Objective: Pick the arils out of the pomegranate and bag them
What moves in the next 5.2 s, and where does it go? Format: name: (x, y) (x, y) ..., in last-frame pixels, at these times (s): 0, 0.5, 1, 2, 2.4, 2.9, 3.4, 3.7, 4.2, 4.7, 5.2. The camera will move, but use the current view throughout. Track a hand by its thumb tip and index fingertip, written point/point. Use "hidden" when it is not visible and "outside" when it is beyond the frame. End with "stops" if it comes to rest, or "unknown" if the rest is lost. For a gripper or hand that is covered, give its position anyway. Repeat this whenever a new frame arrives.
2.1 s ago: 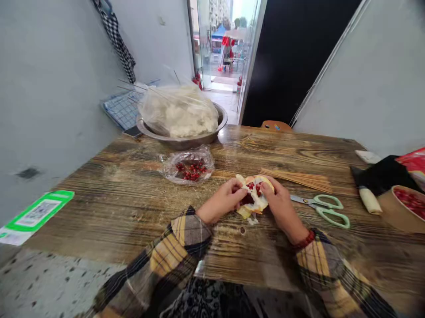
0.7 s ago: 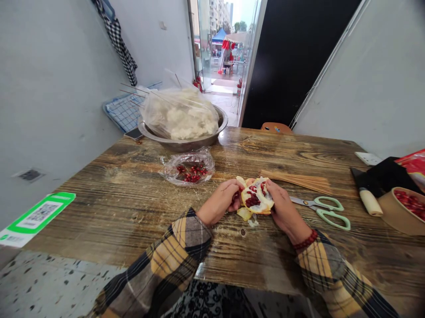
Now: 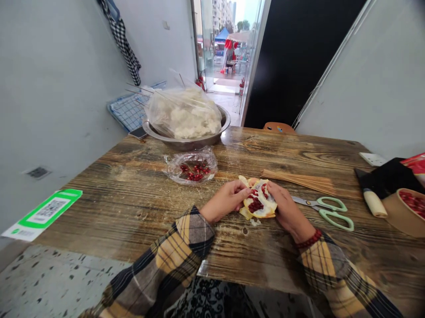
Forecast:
partly peeled pomegranate: (259, 199) (257, 189) (260, 193) (260, 198) (259, 201) (257, 197) (256, 198) (257, 196) (264, 191) (261, 193) (258, 188)
left hand: (257, 190)/(249, 197) (250, 181)/(243, 189) (251, 182)/(245, 190) (254, 189)/(250, 194) (257, 198)/(257, 194) (253, 195)/(252, 191) (257, 197)/(254, 193) (254, 196)/(255, 193) (253, 190)/(253, 192) (260, 195)/(257, 197) (259, 196)/(254, 194)
right hand: (265, 184)/(260, 191) (266, 183)/(257, 176) (270, 182)/(258, 178) (270, 182)/(254, 182) (267, 184)/(252, 182) (269, 185)/(253, 178) (263, 189)/(253, 180) (266, 187)/(254, 181) (280, 175)/(257, 178) (275, 179)/(258, 179) (272, 176)/(256, 173)

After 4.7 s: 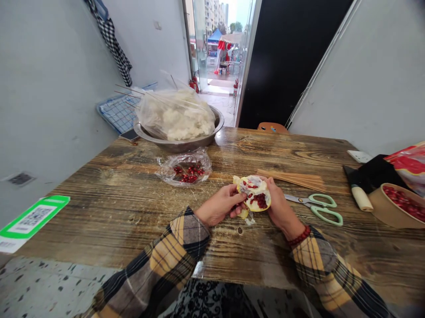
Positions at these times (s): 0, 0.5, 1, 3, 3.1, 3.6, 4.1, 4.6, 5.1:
partly peeled pomegranate: (255, 193) (252, 187) (257, 190) (263, 176) (262, 176) (263, 175) (266, 188) (255, 214) (228, 216)
brown paper bowl of arils: (399, 206) (399, 206) (399, 206) (399, 206) (399, 206) (399, 206) (399, 206) (399, 206) (403, 198)
right hand: (268, 178)/(252, 179) (265, 176)/(250, 173) (265, 179)/(252, 175) (277, 160)/(262, 171) (277, 160)/(262, 172) (278, 159)/(260, 169) (271, 172)/(258, 167) (384, 202)/(367, 186) (418, 215)/(419, 210)

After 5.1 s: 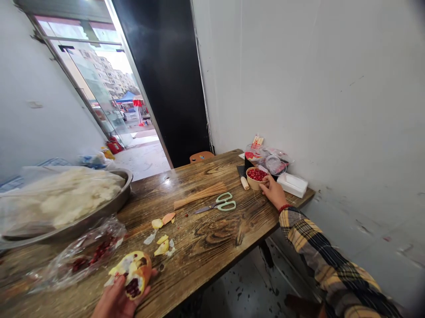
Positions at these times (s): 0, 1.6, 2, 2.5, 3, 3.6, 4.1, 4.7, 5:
partly peeled pomegranate: (133, 273) (133, 282) (129, 291) (127, 301) (98, 310) (98, 273) (136, 231) (151, 232) (147, 235)
brown paper bowl of arils: (257, 178) (225, 170) stops
left hand: (132, 274)/(135, 257) (129, 281)/(132, 273) (123, 290)/(131, 278) (114, 304)/(128, 283) (91, 316)/(103, 292) (96, 273)/(103, 260) (126, 233)/(137, 223) (127, 236)/(133, 238) (135, 241)/(134, 232)
right hand: (261, 185)/(262, 182) (230, 176)/(229, 172) (219, 225)/(213, 216) (205, 238)/(202, 223) (147, 314)/(132, 291) (128, 232)/(126, 217) (141, 226)/(138, 215) (157, 217)/(146, 225) (155, 220)/(148, 225)

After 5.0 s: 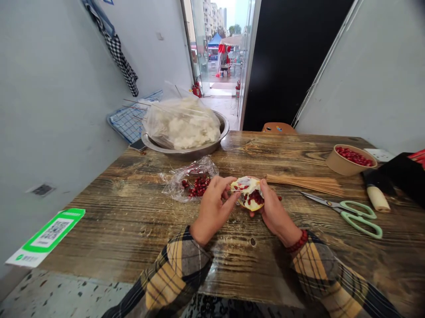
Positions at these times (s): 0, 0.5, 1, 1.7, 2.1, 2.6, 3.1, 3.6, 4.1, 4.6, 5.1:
partly peeled pomegranate: (248, 193) (250, 196) (250, 194) (247, 194) (248, 192) (267, 179) (270, 176) (263, 179) (252, 193) stops
left hand: (239, 193)/(238, 182) (238, 198)/(242, 196) (234, 189)/(231, 183) (243, 191)/(239, 192) (238, 195)/(238, 190) (235, 197)/(237, 194) (231, 191)/(231, 192) (233, 192)/(234, 189) (233, 180)/(234, 187) (243, 190)/(240, 195) (235, 185)/(235, 193)
right hand: (260, 181)/(245, 179) (257, 183)/(242, 182) (258, 180)/(242, 188) (260, 186)/(248, 177) (260, 182)/(248, 178) (285, 169)/(268, 169) (287, 167)/(270, 170) (280, 169)/(260, 169) (262, 178)/(246, 178) (257, 182)/(246, 183) (258, 181)/(247, 181)

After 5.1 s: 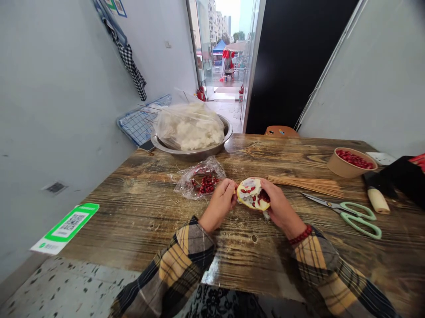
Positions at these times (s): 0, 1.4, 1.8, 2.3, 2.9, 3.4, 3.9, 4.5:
left hand: (238, 183)/(238, 191) (248, 194)/(247, 191) (243, 191)/(243, 192) (240, 190)/(242, 189) (242, 195)/(245, 195) (237, 187)/(243, 189) (248, 191)/(246, 192) (247, 191)/(243, 191)
right hand: (259, 180)/(249, 180) (260, 183)/(251, 180) (254, 183)/(248, 177) (254, 182)/(249, 176) (258, 183)/(250, 182) (264, 178)/(255, 178) (260, 185)/(254, 176) (250, 194)/(246, 179)

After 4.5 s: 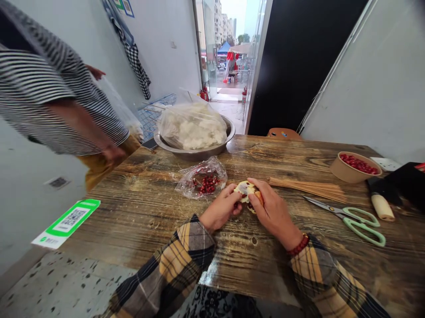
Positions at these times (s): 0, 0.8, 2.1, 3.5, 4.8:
partly peeled pomegranate: (248, 193) (253, 191) (245, 189) (267, 180) (263, 180)
left hand: (248, 193)/(244, 193) (240, 188)/(246, 191) (248, 191)/(242, 198) (232, 179)/(232, 186) (266, 192)/(259, 185)
right hand: (251, 195)/(247, 180) (261, 186)/(255, 178) (250, 195)/(248, 179) (279, 176)/(272, 173) (280, 173)/(264, 168)

